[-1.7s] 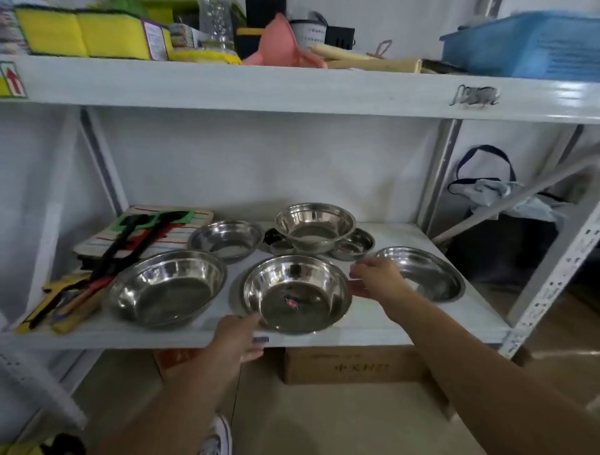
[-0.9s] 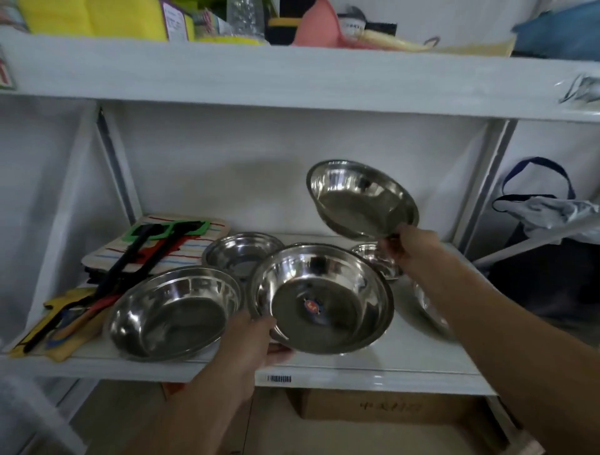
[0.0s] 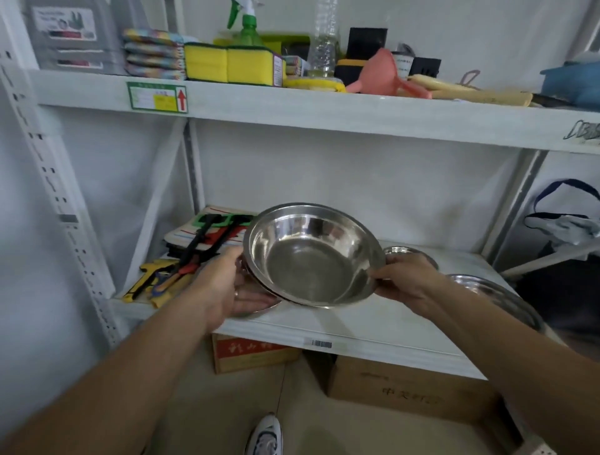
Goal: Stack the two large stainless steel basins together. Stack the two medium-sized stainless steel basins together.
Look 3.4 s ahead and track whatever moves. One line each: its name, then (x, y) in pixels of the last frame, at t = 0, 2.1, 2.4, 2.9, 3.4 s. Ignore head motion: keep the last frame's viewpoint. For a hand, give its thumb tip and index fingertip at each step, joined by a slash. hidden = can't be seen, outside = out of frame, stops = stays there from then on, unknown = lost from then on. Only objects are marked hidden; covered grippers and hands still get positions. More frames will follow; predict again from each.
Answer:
large deep steel basin: (313, 255) (238, 276) stops
medium plain steel basin: hidden (293, 245) (306, 220) (411, 244) (413, 280)
medium steel basin with white label: (495, 298) (485, 301) (486, 297) (448, 299) (421, 328)
left hand: (252, 250)/(267, 262) (307, 261)/(305, 262) (312, 242)/(315, 237) (370, 260)/(377, 267) (360, 280)/(356, 287)
right hand: (368, 276)/(366, 270) (457, 306)/(448, 311) (466, 318)/(464, 315) (465, 324)/(453, 326) (460, 321)/(444, 330)

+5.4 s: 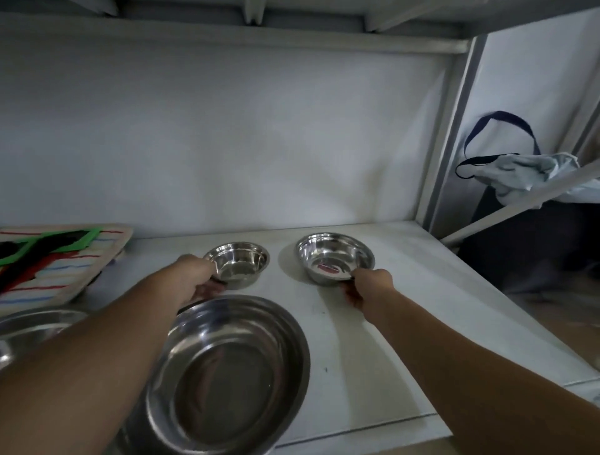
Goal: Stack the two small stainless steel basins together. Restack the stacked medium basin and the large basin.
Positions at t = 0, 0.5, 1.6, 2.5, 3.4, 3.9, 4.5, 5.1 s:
large deep steel basin: (28, 333) (28, 333) (28, 333) (28, 333) (28, 333) (28, 333) (5, 437) (186, 372)
medium plain steel basin: (223, 377) (223, 377) (223, 377) (223, 377) (133, 282) outside outside (173, 319)
smallest steel bowl: (236, 264) (264, 243) (443, 297) (444, 292) stops
small steel bowl with red sticker: (335, 258) (355, 298) (358, 307) stops
left hand: (216, 277)/(215, 281) (239, 258)/(245, 265) (445, 310)/(449, 323) (256, 374)/(269, 383) (85, 320)/(87, 317) outside outside (103, 354)/(116, 332)
right hand: (355, 280)/(351, 276) (384, 330)/(377, 335) (477, 418)/(456, 408) (433, 403)/(419, 373) (240, 316)/(225, 319) (59, 343)/(89, 354) (98, 349)/(129, 336) (264, 316)/(264, 331)

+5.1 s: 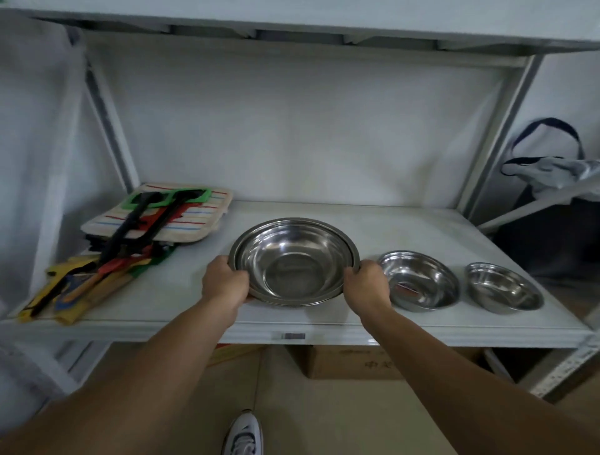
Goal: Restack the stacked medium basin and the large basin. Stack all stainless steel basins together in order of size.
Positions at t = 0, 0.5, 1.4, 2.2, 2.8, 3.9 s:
large deep steel basin: (293, 302) (304, 311) hidden hidden hidden hidden
medium plain steel basin: (293, 262) (323, 272) (337, 293) stops
smallest steel bowl: (503, 287) (503, 287) (494, 288) (448, 245) (352, 240) (323, 270)
small steel bowl with red sticker: (418, 281) (418, 281) (422, 279) (326, 251) (326, 275) (323, 297)
left hand: (242, 280)/(248, 268) (279, 278)/(263, 268) (406, 295)/(417, 305) (297, 260)/(292, 260) (290, 260)/(283, 262) (297, 262)/(279, 259)
right hand: (351, 272)/(349, 284) (381, 283)/(380, 296) (529, 309)/(517, 313) (482, 276)/(467, 272) (382, 260)/(375, 262) (359, 261)/(373, 262)

